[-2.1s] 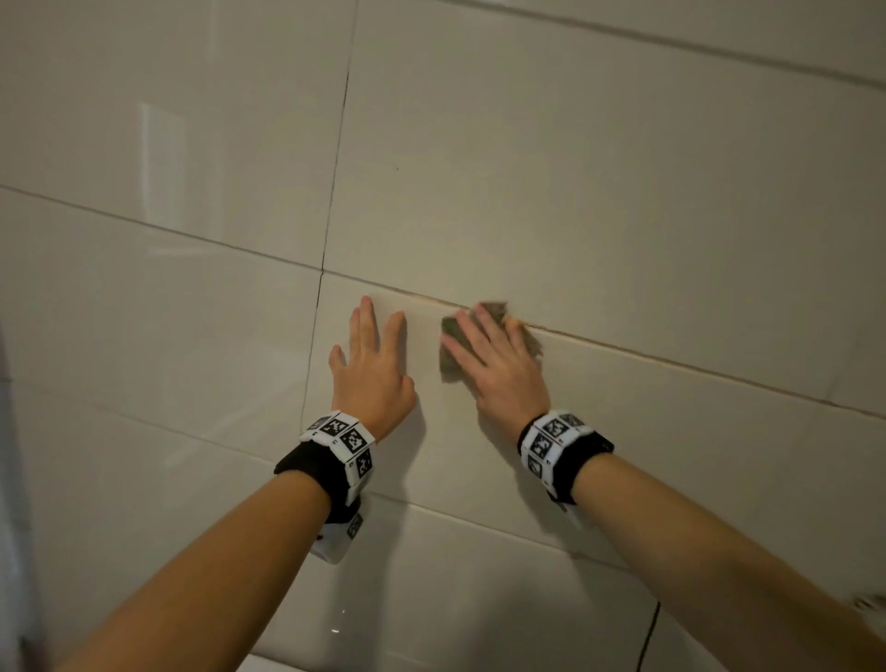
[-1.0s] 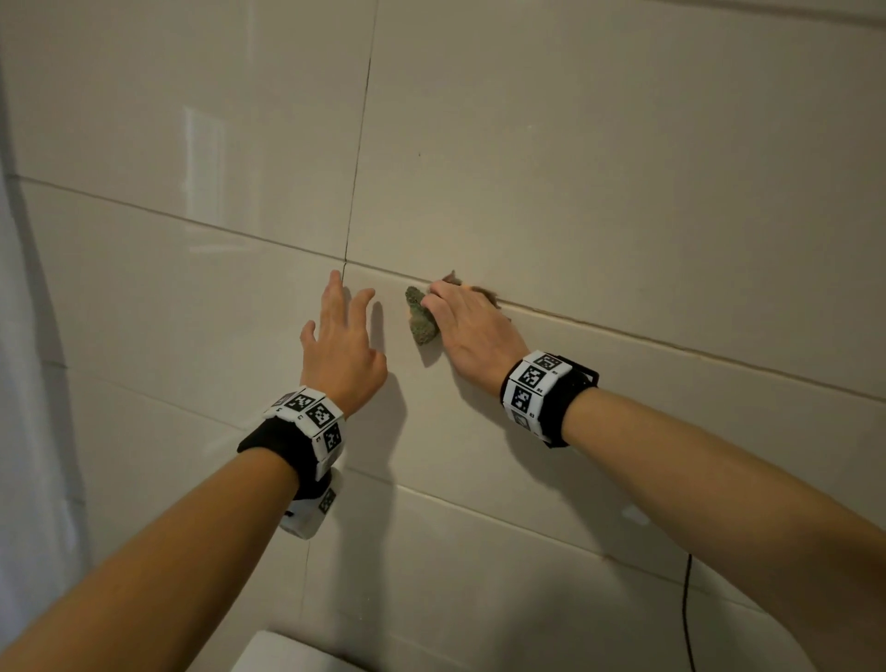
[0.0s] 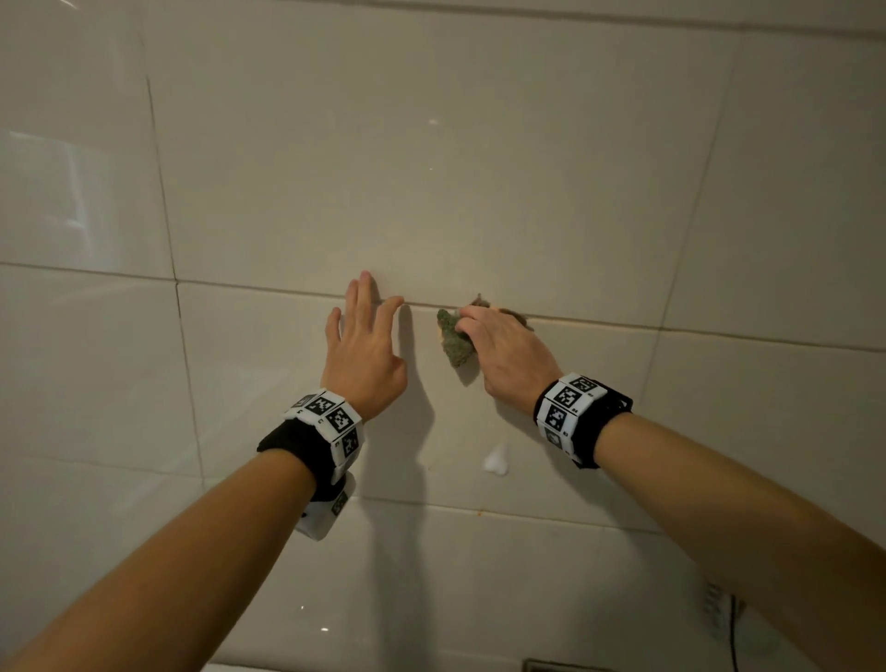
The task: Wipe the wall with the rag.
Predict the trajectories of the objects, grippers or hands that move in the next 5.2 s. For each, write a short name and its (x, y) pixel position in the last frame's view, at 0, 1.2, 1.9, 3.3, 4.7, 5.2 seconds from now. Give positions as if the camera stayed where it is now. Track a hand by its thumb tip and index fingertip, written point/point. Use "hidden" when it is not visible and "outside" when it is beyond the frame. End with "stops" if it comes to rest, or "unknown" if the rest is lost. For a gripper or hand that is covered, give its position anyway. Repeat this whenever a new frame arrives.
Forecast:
olive green rag: (468, 330) (683, 350) (791, 368) (769, 359) (611, 433) (832, 332)
left hand: (385, 365)/(392, 305) (543, 382)/(557, 322) (594, 388)/(604, 327) (574, 397)/(587, 340) (539, 434)/(559, 373) (567, 412)/(601, 355)
right hand: (483, 351)/(458, 328) (692, 373)/(673, 344) (808, 398)/(793, 357) (777, 379)/(770, 341) (622, 446)/(602, 425) (832, 351)/(815, 328)

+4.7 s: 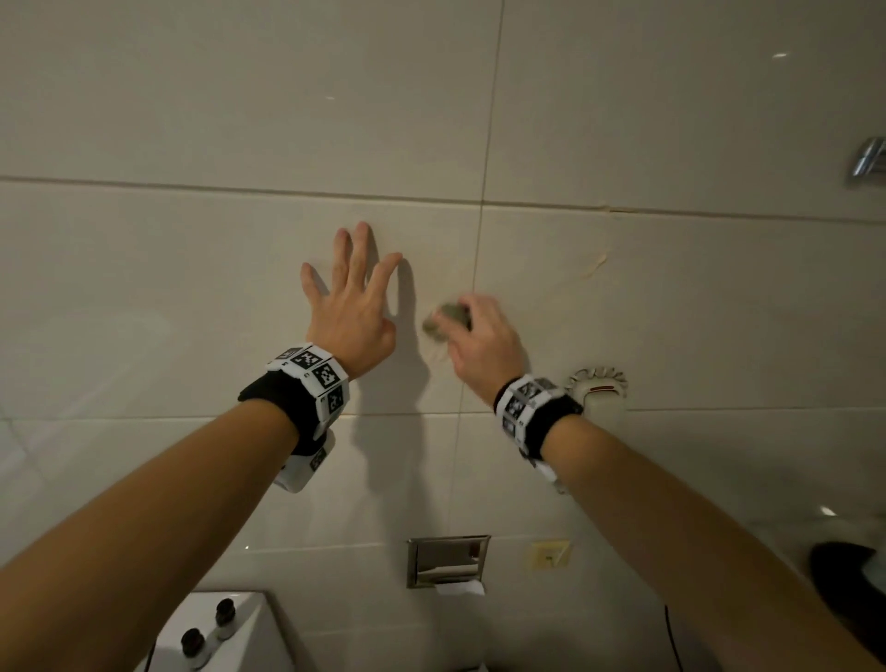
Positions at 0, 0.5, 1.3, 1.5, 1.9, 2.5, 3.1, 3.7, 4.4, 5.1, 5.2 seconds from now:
olive green rag: (450, 320) (644, 196) (495, 337) (453, 368) (384, 366) (329, 346) (435, 309) (269, 355) (348, 454) (281, 454) (279, 458)
left hand: (373, 327)/(389, 261) (403, 303)/(431, 238) (346, 338)/(380, 274) (303, 341)/(339, 276) (234, 348)/(268, 280) (198, 347)/(230, 282) (229, 341)/(261, 275) (153, 366)/(184, 301) (168, 394)/(203, 334) (181, 394)/(216, 334) (183, 394)/(219, 334)
right hand: (460, 332)/(442, 313) (643, 214)/(632, 193) (492, 347)/(487, 337) (466, 357)/(465, 348) (395, 355)/(394, 343) (345, 333)/(350, 314) (458, 287)/(448, 269) (275, 343)/(261, 331) (365, 448)/(376, 430) (303, 440)/(302, 425) (297, 446)/(299, 423)

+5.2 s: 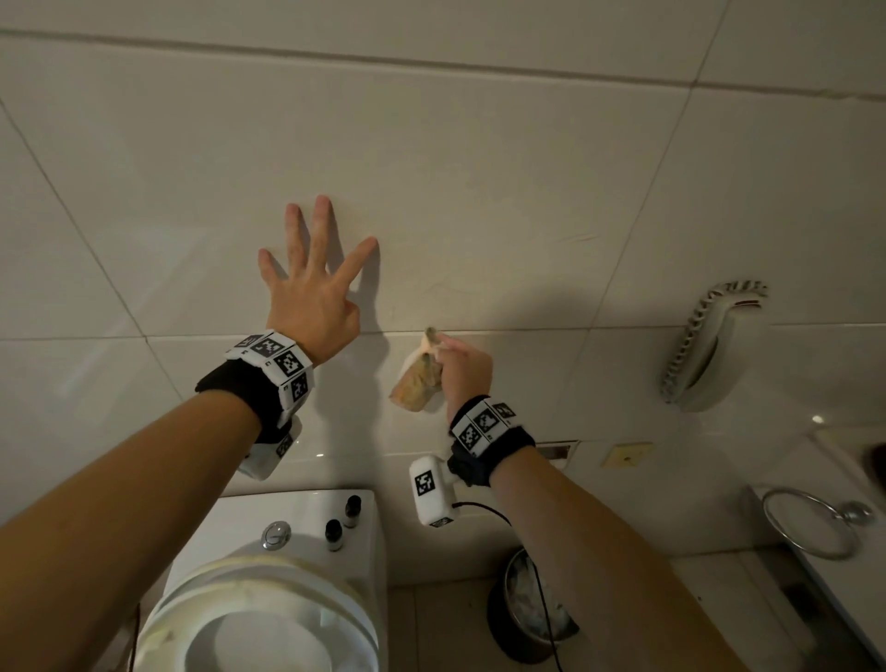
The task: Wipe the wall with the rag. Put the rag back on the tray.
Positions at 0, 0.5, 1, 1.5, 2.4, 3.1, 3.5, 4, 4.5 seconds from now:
olive green rag: (418, 373) (443, 365) (389, 324) (412, 221) (768, 386) outside outside outside outside
left hand: (333, 309)/(364, 244) (331, 312)/(361, 245) (288, 299)/(291, 224) (311, 245)/(290, 160) (743, 372)/(733, 317) outside outside outside outside
right hand: (437, 361)/(431, 339) (459, 342)/(455, 334) (407, 315)/(405, 293) (437, 209)/(443, 179) (791, 389)/(806, 345) outside outside outside outside

